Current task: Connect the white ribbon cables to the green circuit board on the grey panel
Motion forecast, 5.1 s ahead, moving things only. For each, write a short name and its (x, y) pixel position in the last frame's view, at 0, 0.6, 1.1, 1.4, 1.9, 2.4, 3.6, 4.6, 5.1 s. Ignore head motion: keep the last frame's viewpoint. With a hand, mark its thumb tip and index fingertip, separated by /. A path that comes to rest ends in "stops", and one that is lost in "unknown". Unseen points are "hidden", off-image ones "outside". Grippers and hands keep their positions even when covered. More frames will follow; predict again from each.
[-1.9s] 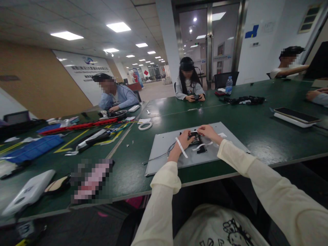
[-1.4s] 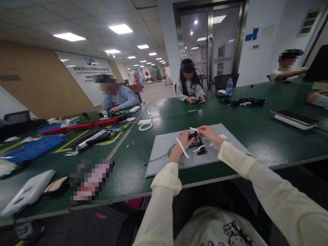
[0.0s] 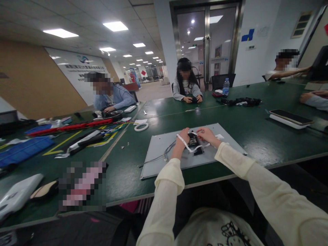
left hand: (186, 136)/(191, 129) (186, 136)/(189, 127) (186, 136)/(188, 126) (186, 136)/(187, 127) (186, 136)/(187, 127) (185, 136)/(187, 127) (188, 136)/(192, 134) (185, 133)/(188, 126) (189, 129)/(191, 127)
right hand: (197, 134)/(197, 133) (196, 131)/(196, 130) (194, 130)/(194, 128) (195, 132)/(196, 131) (195, 130)/(196, 130) (195, 131)/(195, 131) (197, 137)/(197, 134) (200, 140)/(202, 143) (199, 141)/(203, 143)

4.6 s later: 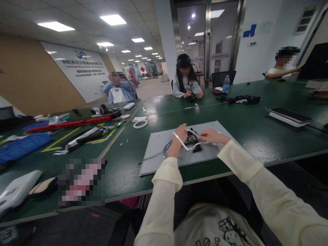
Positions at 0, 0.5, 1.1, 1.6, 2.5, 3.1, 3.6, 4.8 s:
green circuit board: (190, 138) (183, 141) stops
white ribbon cable: (196, 144) (196, 142) (196, 142) (195, 143) (193, 150) stops
long white strip: (180, 141) (178, 143) (178, 151) (180, 157) (181, 161) (180, 160) (176, 160) (166, 149)
left hand: (184, 131)/(187, 124) (188, 127)/(190, 125) (195, 142)/(196, 144) (191, 143)/(192, 142) (187, 149)/(187, 145) (184, 150)/(186, 147) (182, 144)/(183, 142) (165, 144)/(167, 140)
right hand: (199, 138)/(200, 141) (197, 139)/(201, 141) (198, 140)/(198, 141) (200, 139)/(199, 138) (208, 140)/(206, 136) (209, 138)/(206, 135) (182, 161)/(183, 171) (170, 152)/(168, 154)

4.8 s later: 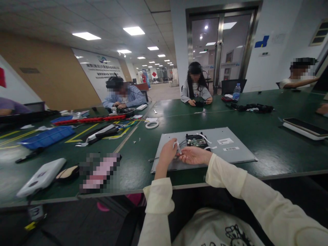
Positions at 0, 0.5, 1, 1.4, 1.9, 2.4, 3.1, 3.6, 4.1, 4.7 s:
grey panel: (200, 148) (200, 148) (200, 148) (200, 148) (200, 147) (201, 147) (209, 140) (228, 130) (244, 131) (253, 131)
long white strip: (178, 148) (179, 149) (179, 150) (180, 149) (182, 147) (231, 119) stops
left hand: (176, 144)/(178, 140) (177, 145)/(175, 137) (179, 148)/(178, 140) (181, 150)/(180, 144) (182, 149)/(182, 144) (175, 140)/(172, 134) (171, 140)/(171, 136) (173, 142)/(173, 138) (173, 144)/(174, 146) (173, 145)/(174, 148)
right hand: (181, 152)/(179, 153) (181, 155)/(179, 156) (182, 162)/(177, 164) (211, 141)/(208, 136) (214, 145)/(214, 137) (210, 162)/(202, 145) (209, 156)/(204, 142) (216, 138)/(219, 128) (225, 133)/(231, 125) (229, 130)/(237, 124)

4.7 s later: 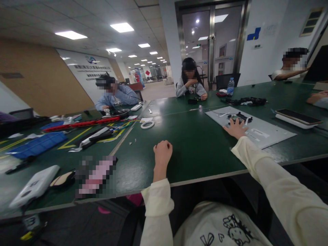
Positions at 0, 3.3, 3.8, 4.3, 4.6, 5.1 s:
green circuit board: (239, 119) hidden (234, 109) (200, 118) (191, 138) (191, 138)
white ribbon cable: (245, 116) hidden hidden hidden (194, 128) (196, 130)
white ribbon cable: hidden hidden hidden (206, 128) (202, 143) (202, 142)

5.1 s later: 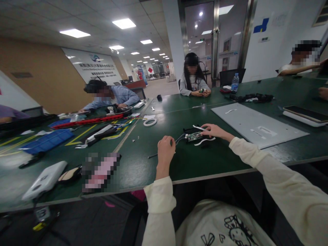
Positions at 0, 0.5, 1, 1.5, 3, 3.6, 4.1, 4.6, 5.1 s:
long white strip: (231, 111) (231, 111) (231, 111) (225, 109) (180, 140) stops
left hand: (172, 140)/(175, 142) (174, 141)/(175, 143) (195, 128)/(194, 130) (192, 131)/(193, 133) (192, 133)/(192, 132) (192, 134)/(192, 133) (196, 136)/(192, 135) (198, 139)/(192, 135) (198, 138)/(191, 134)
right hand: (202, 134)/(202, 129) (208, 131)/(206, 130) unknown

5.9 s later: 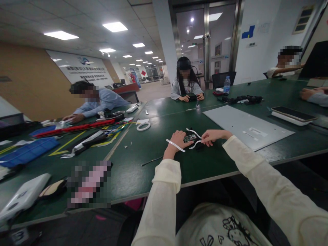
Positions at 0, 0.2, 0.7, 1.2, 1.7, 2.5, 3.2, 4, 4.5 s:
grey panel: (244, 125) (244, 125) (244, 125) (244, 125) (244, 125) (243, 125) (223, 130) (214, 135) (213, 135)
white ribbon cable: (197, 142) (197, 141) (196, 143) (200, 140) (223, 122) (226, 120) (207, 125) (236, 120) (227, 121)
right hand: (201, 143)/(205, 145) (200, 139)/(199, 140) (200, 142)/(195, 143) (200, 134)/(203, 138) (224, 124)/(221, 125) (218, 126)/(219, 124) (203, 141)/(202, 131) (228, 133)/(232, 123) (224, 134)/(224, 125)

